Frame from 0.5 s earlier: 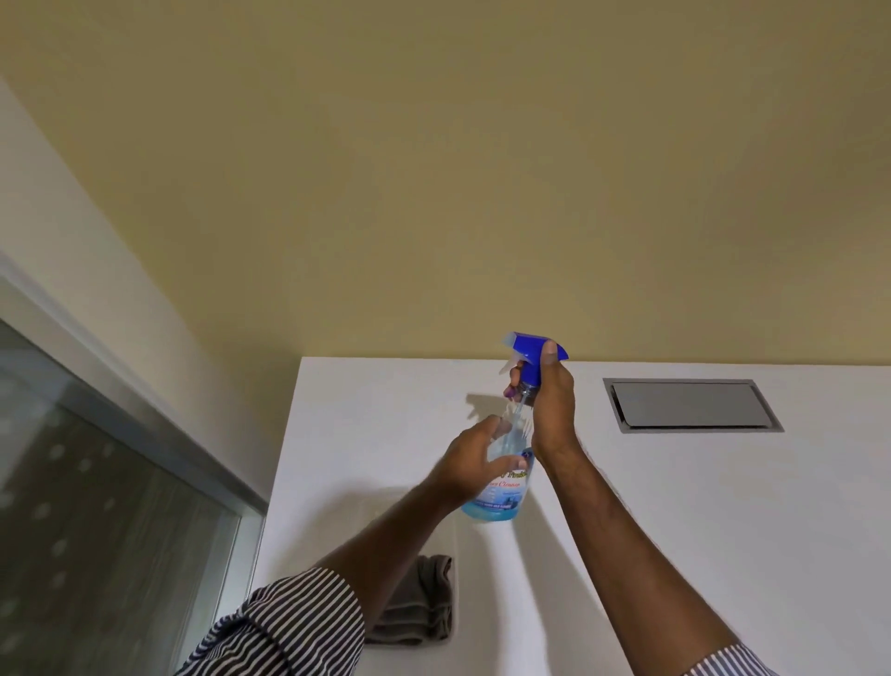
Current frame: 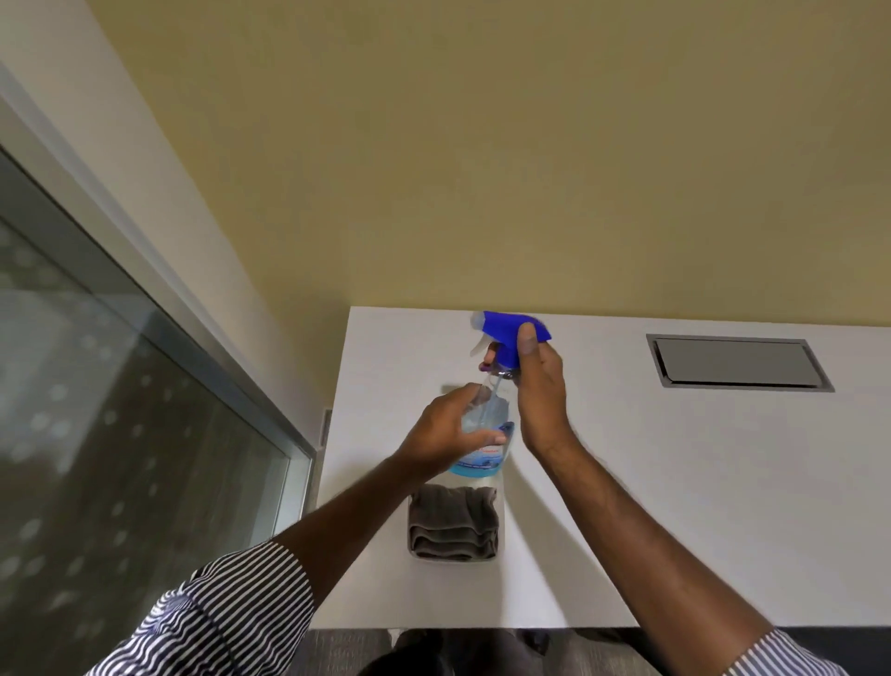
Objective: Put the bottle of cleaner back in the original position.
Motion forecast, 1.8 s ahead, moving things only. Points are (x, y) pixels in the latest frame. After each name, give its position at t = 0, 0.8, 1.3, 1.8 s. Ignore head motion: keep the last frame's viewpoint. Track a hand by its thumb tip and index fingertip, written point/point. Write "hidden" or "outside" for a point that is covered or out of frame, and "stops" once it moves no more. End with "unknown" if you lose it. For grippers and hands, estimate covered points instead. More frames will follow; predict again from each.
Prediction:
spray bottle of blue cleaner: (489, 407) (458, 433) (461, 432) (453, 432)
left hand: (508, 431)/(492, 402) (475, 454)/(454, 422) (475, 449)/(454, 413) (460, 457)/(448, 410)
right hand: (527, 328)/(493, 342) (467, 403)/(446, 405) (492, 379)/(449, 394) (510, 367)/(474, 375)

